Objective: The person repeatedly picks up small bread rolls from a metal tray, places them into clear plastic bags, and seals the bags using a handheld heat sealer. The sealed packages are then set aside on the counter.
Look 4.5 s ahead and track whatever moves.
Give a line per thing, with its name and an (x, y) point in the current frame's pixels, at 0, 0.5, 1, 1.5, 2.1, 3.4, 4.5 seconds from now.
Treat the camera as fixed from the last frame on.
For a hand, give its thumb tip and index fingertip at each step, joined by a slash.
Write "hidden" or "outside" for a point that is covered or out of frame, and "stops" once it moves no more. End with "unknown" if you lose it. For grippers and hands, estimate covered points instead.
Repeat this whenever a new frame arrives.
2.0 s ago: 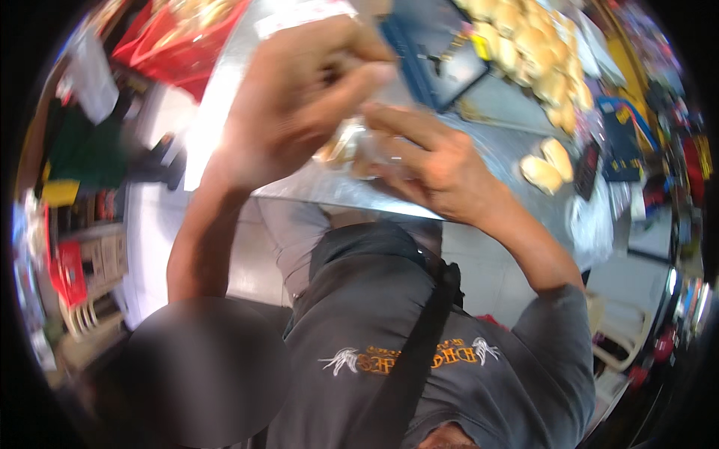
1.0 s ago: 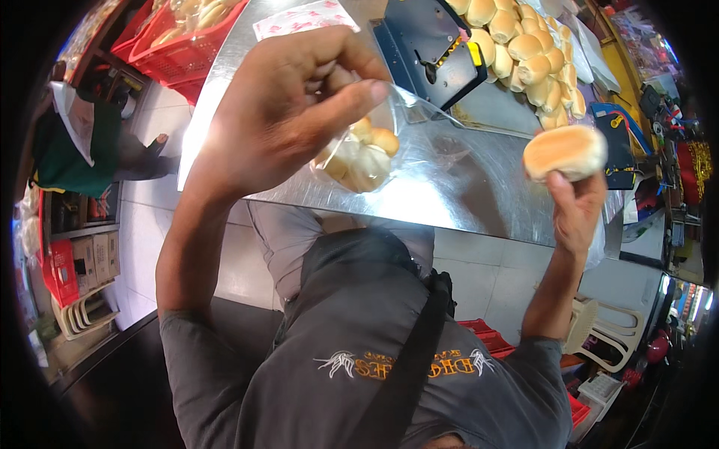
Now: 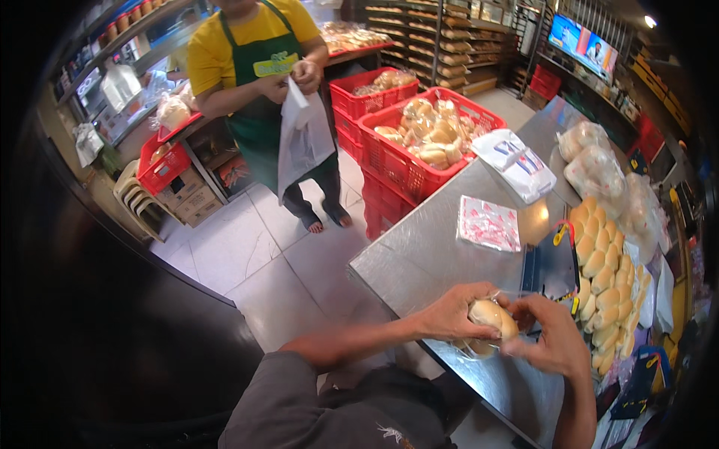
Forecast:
clear bag of bread rolls: (481, 335) (484, 340) (479, 342) (520, 394) outside (605, 442) outside
single bread roll: (492, 318) (496, 336) hidden hidden hidden hidden hidden
left hand: (495, 340)/(504, 306) (490, 298)/(498, 313) (438, 280)/(460, 304) (469, 353)/(509, 356) (548, 445)/(547, 428) (591, 422)/(602, 431) (634, 432)/(632, 437)
right hand: (501, 341)/(513, 315) (531, 321)/(534, 326) (507, 328)/(510, 320) (534, 398)/(544, 377) (564, 439)/(566, 433) outside/(614, 444) outside/(624, 439)

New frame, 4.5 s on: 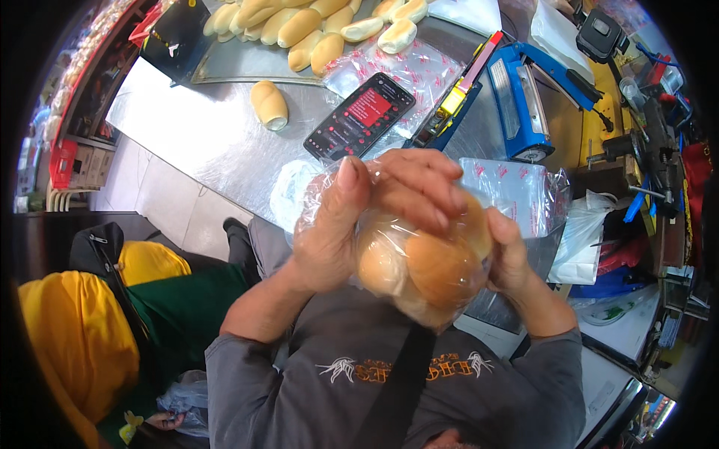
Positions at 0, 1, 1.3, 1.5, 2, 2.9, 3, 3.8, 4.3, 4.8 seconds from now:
clear bag of bread rolls: (421, 256) (428, 100) (375, 120) (377, 110) outside hidden hidden hidden hidden outside
crumpled white plastic bag: (299, 200) (299, 200) (299, 200) (299, 200) (299, 200) (299, 200) (299, 200) (408, 236) (434, 228) (423, 231)
left hand: (345, 142)/(451, 196) (405, 103)/(444, 63) (427, 137)/(433, 123) (429, 136)/(433, 122) outside (333, 131)/(322, 112) (333, 163)/(322, 137) (386, 168)/(397, 143) (325, 83)/(329, 75) (234, 69)/(229, 71)
right hand: (468, 255)/(455, 208) (472, 100)/(480, 108) (462, 162)/(467, 171) (463, 166)/(466, 176) (454, 170)/(459, 171) (431, 238)/(427, 212) (407, 233)/(402, 196) (418, 224)/(417, 212) (426, 202)/(447, 203) (443, 183)/(453, 182)

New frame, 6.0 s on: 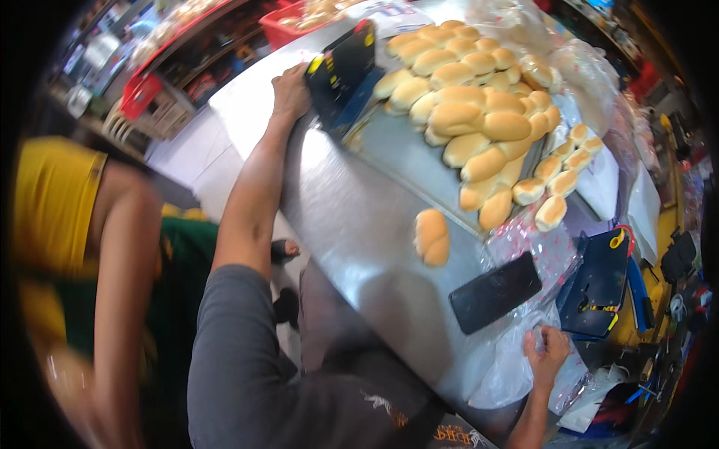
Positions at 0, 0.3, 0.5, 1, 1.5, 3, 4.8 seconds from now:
stack of red-printed plastic bags: hidden (307, 116) (314, 157) (305, 137) (300, 142) (296, 146) (311, 174)
left hand: (313, 77)/(311, 70) (300, 123)/(295, 129) (301, 150)/(295, 141) (287, 144)/(287, 135) (291, 163)/(278, 167) (311, 159)/(285, 117) (329, 94)/(329, 104)
right hand: (527, 334)/(539, 335) (532, 324)/(541, 320) (533, 323)/(542, 319) (516, 331)/(527, 317) (414, 322)/(412, 298) (510, 292)/(518, 265) (502, 300)/(506, 274)

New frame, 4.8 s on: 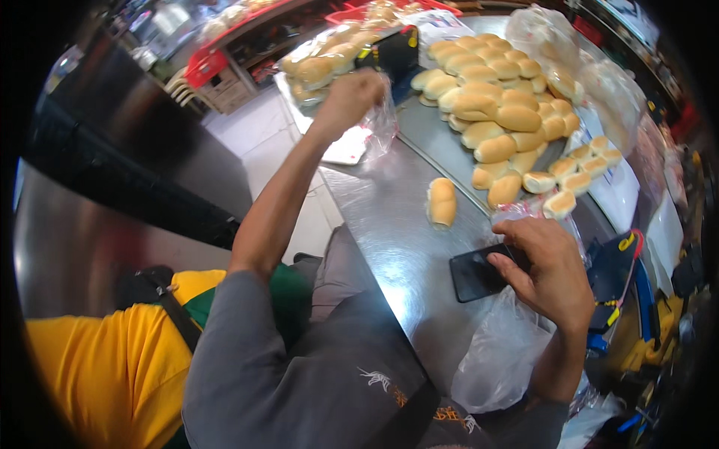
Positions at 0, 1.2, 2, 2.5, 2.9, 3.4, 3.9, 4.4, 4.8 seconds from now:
clear plastic bag: (380, 118) (500, 171) (446, 199) (410, 172) (398, 153) (446, 141) (429, 158) (429, 158) (459, 168)
pair of bread rolls: (474, 102) (474, 102) (474, 102) (474, 102) (484, 106) (445, 146) (425, 165) (440, 175) (479, 190)
pair of bread rolls: (518, 112) (518, 112) (518, 112) (518, 112) (518, 117) (475, 154) (504, 196) (506, 219) (506, 219)
left hand: (372, 76)/(372, 85) (473, 166)/(491, 164) (402, 186)/(435, 170) (383, 171)/(391, 145) (378, 158)/(376, 122) (452, 185)/(468, 119) (435, 190)/(435, 131) (419, 165)/(432, 139) (428, 173)/(438, 125)
right hand: (496, 259)/(501, 232) (509, 190)/(511, 186) (466, 220)/(471, 209) (509, 130)/(524, 89) (507, 138)/(517, 101) (460, 184)/(481, 127) (489, 217)/(515, 180) (414, 219)/(451, 162) (473, 201)/(473, 169)

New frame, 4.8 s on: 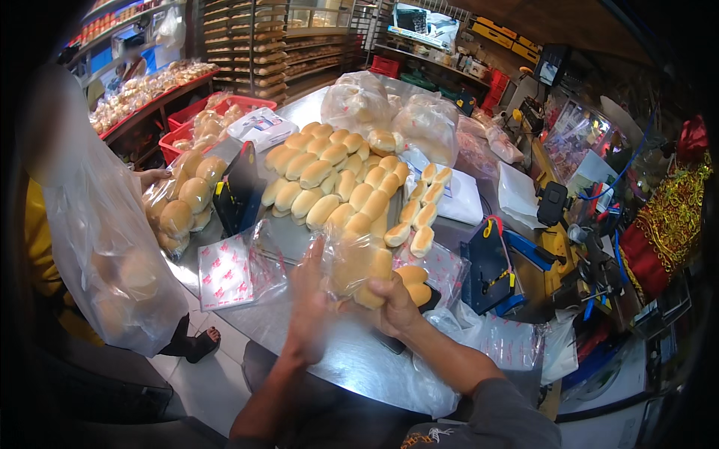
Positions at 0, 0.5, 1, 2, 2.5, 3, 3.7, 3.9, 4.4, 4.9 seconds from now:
clear plastic bag: (343, 267) (259, 251) (277, 275) (284, 296) (269, 295) (302, 317) (302, 312) (300, 309) (299, 303) (288, 310)
pair of bread rolls: (366, 275) (379, 246) (321, 335) (337, 347) (334, 353) (337, 356) (329, 327) (322, 326) hidden hidden
left hand: (325, 285)/(311, 241) (238, 261)/(234, 232) (265, 282)/(276, 275) (262, 291)/(272, 266) (250, 289)/(263, 270) (278, 311)/(293, 291) (293, 329)/(305, 294) (299, 333)/(311, 295) (307, 337)/(318, 299) (318, 340)/(326, 297)
right hand: (366, 285)/(349, 260) (392, 258)/(377, 238) (337, 351)/(312, 325) (303, 318)/(298, 308) (341, 371)/(321, 337) (348, 374)/(324, 347) (339, 350)/(325, 323) (331, 346)/(318, 320) (322, 344)/(307, 320) (321, 344)/(307, 318)

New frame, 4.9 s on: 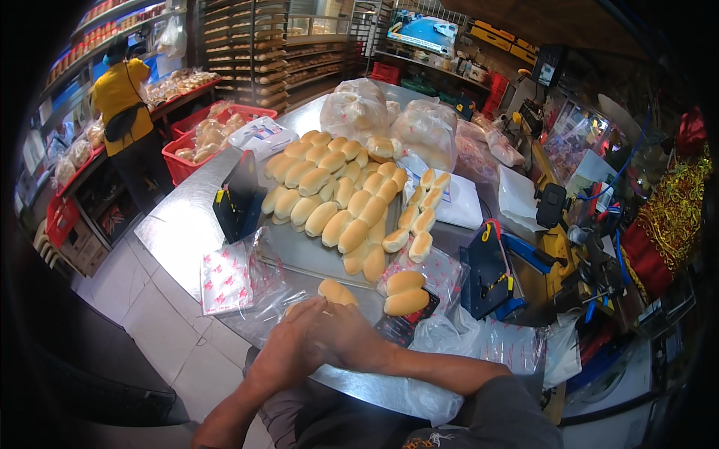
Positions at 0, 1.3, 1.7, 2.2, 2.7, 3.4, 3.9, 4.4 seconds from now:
clear plastic bag: (286, 314) (275, 326) (277, 327) (277, 315) (306, 316) (297, 316) (293, 320) (315, 312)
pair of bread rolls: hidden (307, 325) hidden hidden hidden hidden (291, 329) (314, 328)
pair of bread rolls: (406, 293) (366, 321) (317, 328) (304, 314) (305, 311) (299, 305) (291, 315) (317, 309)
left hand: (316, 345)/(324, 302) (298, 326)/(292, 307) (304, 320)/(297, 293) (289, 301)/(289, 274) (291, 301)/(293, 282) (286, 282)/(278, 286) (272, 265)/(251, 284) (280, 285)/(272, 289)
right hand: (320, 349)/(306, 323) (377, 338)/(364, 300) (323, 347)/(307, 307) (323, 335)/(296, 282) (325, 341)/(313, 326) (320, 323)/(321, 315) (342, 302)/(343, 296) (355, 274)/(350, 257)

